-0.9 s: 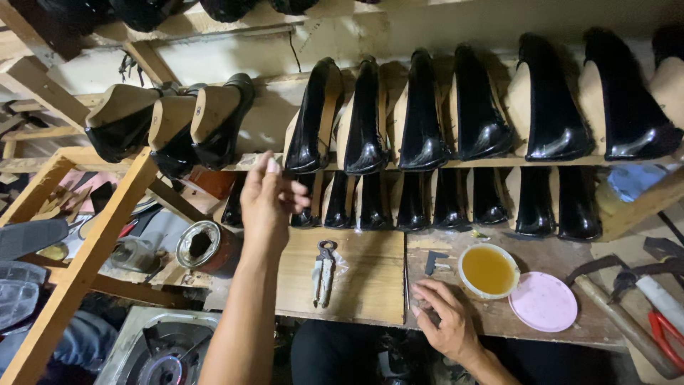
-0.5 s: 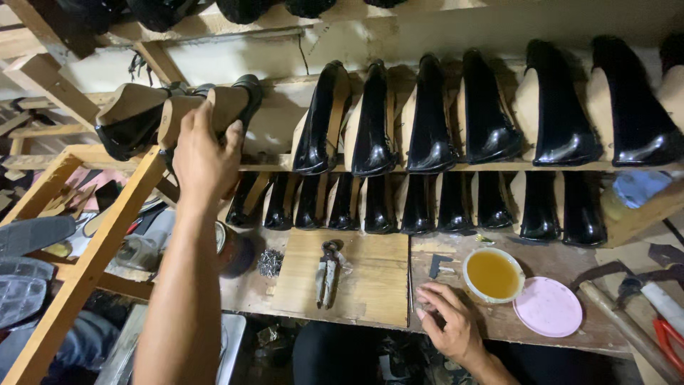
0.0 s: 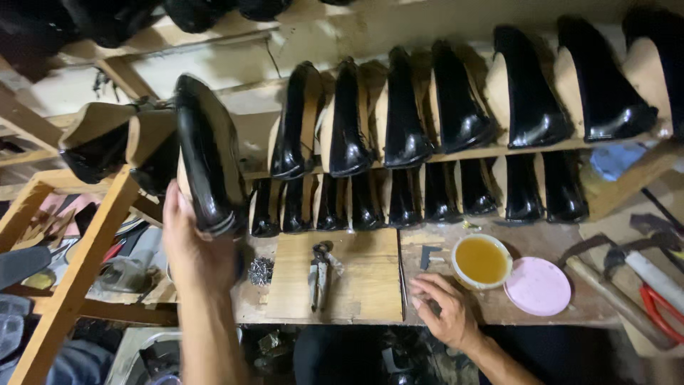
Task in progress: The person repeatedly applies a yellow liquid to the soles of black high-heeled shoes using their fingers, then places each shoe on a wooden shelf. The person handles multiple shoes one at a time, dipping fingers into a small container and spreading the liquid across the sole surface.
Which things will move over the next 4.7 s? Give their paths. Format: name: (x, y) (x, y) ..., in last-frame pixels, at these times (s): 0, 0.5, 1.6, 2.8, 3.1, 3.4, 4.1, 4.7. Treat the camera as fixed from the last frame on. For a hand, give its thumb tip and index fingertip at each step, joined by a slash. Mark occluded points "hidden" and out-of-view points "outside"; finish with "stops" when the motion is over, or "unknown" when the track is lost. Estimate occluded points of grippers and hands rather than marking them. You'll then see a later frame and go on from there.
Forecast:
black high-heeled shoe on a last: (208, 155) (369, 309) (381, 286) (367, 285) stops
black high-heeled shoe on a last: (153, 144) (153, 144) (153, 144) (211, 115) (205, 129) (215, 129) stops
black high-heeled shoe on a last: (96, 139) (96, 139) (96, 139) (96, 139) (96, 139) (112, 124) (118, 111) (112, 131)
left hand: (184, 204)/(191, 182) (338, 328)/(363, 279) (391, 283)/(367, 257) (158, 163)/(175, 156) (188, 142)/(171, 129) (133, 119)/(97, 102) (56, 123)/(84, 123) (110, 166)/(106, 151)
right hand: (417, 300)/(413, 280) (429, 293)/(420, 274) (451, 329)/(449, 296) (447, 351)/(441, 326) (444, 353)/(439, 328) (446, 353)/(441, 328) (439, 355)/(437, 336) (434, 368)/(426, 339)

